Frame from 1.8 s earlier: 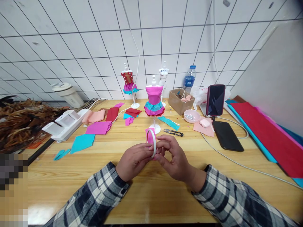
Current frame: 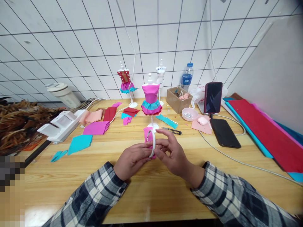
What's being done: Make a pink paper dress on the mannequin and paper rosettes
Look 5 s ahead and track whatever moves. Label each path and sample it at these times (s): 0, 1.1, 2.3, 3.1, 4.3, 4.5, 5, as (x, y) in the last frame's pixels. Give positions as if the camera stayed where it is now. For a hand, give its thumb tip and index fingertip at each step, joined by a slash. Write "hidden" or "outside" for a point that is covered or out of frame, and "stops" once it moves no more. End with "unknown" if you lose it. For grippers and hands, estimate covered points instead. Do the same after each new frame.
white tape roll: (151, 144) (142, 144) (144, 138) (142, 135) (127, 128) (128, 130) (129, 132)
short white tape strip: hidden hidden hidden (151, 145) (175, 137) (176, 143) (176, 143)
left hand: (151, 157)/(158, 154) (148, 157)/(153, 156) (149, 148)/(152, 146) (136, 135)/(139, 139) (127, 130)/(131, 129) (132, 134)/(133, 133) (133, 136)/(134, 133)
right hand: (154, 152)/(155, 133) (154, 149)/(151, 146) (158, 139)/(156, 140) (160, 151)/(153, 152) (177, 134)/(176, 135) (177, 139)/(177, 141) (175, 141)/(176, 139)

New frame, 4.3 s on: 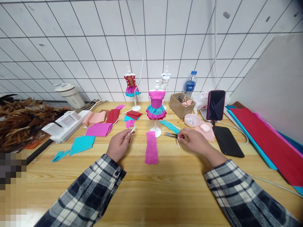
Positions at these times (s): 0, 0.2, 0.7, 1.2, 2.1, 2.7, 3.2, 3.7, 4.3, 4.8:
short white tape strip: (178, 143) (179, 149) (178, 149) (178, 140) (160, 151) (155, 145) (155, 145) (154, 150) (153, 145) (154, 151)
left hand: (131, 133)/(134, 132) (135, 137)/(136, 136) (136, 140)/(137, 136) (138, 142)/(138, 138) (161, 159)/(161, 163) (152, 159)/(161, 149) (154, 161)/(163, 151) (158, 155)/(158, 160) (150, 154)/(159, 154) (158, 157)/(159, 160)
right hand: (180, 139)/(179, 140) (180, 144)/(180, 146) (178, 146)/(179, 144) (178, 149)/(179, 139) (164, 145)/(164, 147) (162, 152)/(157, 149) (163, 154)/(158, 152) (158, 153)/(157, 155) (159, 154)/(154, 150) (159, 155)/(155, 154)

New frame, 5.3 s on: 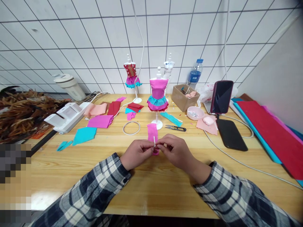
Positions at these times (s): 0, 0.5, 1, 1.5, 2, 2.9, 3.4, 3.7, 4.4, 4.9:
short white tape strip: (154, 142) (155, 143) (155, 146) (155, 147) (156, 149) (154, 139) (154, 142) (155, 144) (163, 139) (167, 133)
left hand: (156, 149)/(160, 152) (157, 149)/(161, 153) (157, 149)/(161, 154) (156, 149)/(159, 155) (157, 151)/(156, 158) stops
right hand: (160, 146)/(156, 146) (160, 147)/(156, 143) (159, 148)/(157, 147) (159, 148)/(154, 145) (159, 151)/(159, 150) (160, 148)/(154, 145) (159, 148)/(159, 149) (159, 147)/(161, 149) (169, 139)/(169, 139) (176, 133)/(175, 133)

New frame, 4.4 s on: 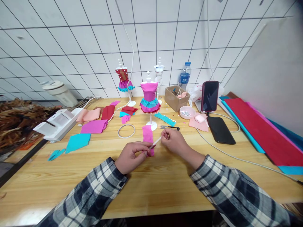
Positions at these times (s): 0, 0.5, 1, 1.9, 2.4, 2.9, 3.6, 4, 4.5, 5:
short white tape strip: (158, 140) (162, 134) (188, 104) hidden hidden hidden hidden hidden hidden hidden
left hand: (148, 152)/(152, 156) (147, 153)/(151, 157) (146, 152)/(150, 155) (147, 154)/(150, 159) (152, 151)/(150, 154) (155, 150)/(153, 147) (166, 154)/(163, 149) (157, 148)/(155, 147) (158, 144)/(156, 145) (164, 156)/(163, 152)
right hand: (163, 139)/(163, 139) (170, 133)/(169, 133) (190, 96)/(190, 98) (151, 154)/(145, 148) (156, 146)/(153, 146) (169, 136)/(164, 136) (173, 135)/(171, 132) (173, 132)/(169, 129) (163, 143)/(160, 144) (169, 138)/(166, 140)

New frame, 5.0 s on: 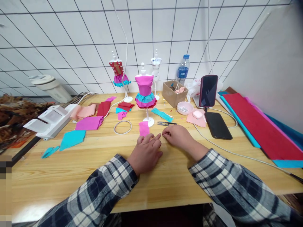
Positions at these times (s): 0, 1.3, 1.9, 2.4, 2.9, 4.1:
black thread snips: (167, 124) (167, 124) (167, 124) (167, 124) (165, 124) (161, 129)
left hand: (160, 152)/(160, 148) (165, 151)/(163, 138) (162, 150)/(163, 138) (147, 137)/(146, 136) (151, 141)/(151, 140) (151, 140)/(152, 136)
right hand: (166, 134)/(163, 136) (166, 134)/(164, 135) (169, 130)/(168, 131) (172, 126)/(168, 123) (174, 125)/(173, 125) (165, 136)/(161, 130)

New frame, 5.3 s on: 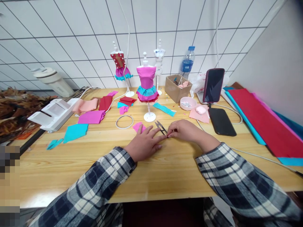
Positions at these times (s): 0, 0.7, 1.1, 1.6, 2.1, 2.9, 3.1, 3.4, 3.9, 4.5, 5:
pink crepe paper strip: (140, 129) (140, 129) (146, 139) (147, 135) (148, 130) (148, 128) (149, 128) (149, 128) (149, 129) (149, 130) (150, 131)
black thread snips: (162, 129) (162, 128) (168, 124) stops
left hand: (161, 147)/(168, 137) (159, 145)/(165, 137) (144, 131)/(144, 131) (147, 135)/(148, 129) (152, 147)/(155, 147) (150, 142)/(151, 143) (150, 142)/(153, 142) stops
right hand: (170, 135)/(168, 136) (166, 132)/(161, 133) (174, 123)/(170, 122) (152, 153)/(150, 150) (156, 144)/(156, 144) (155, 142)/(156, 144) stops

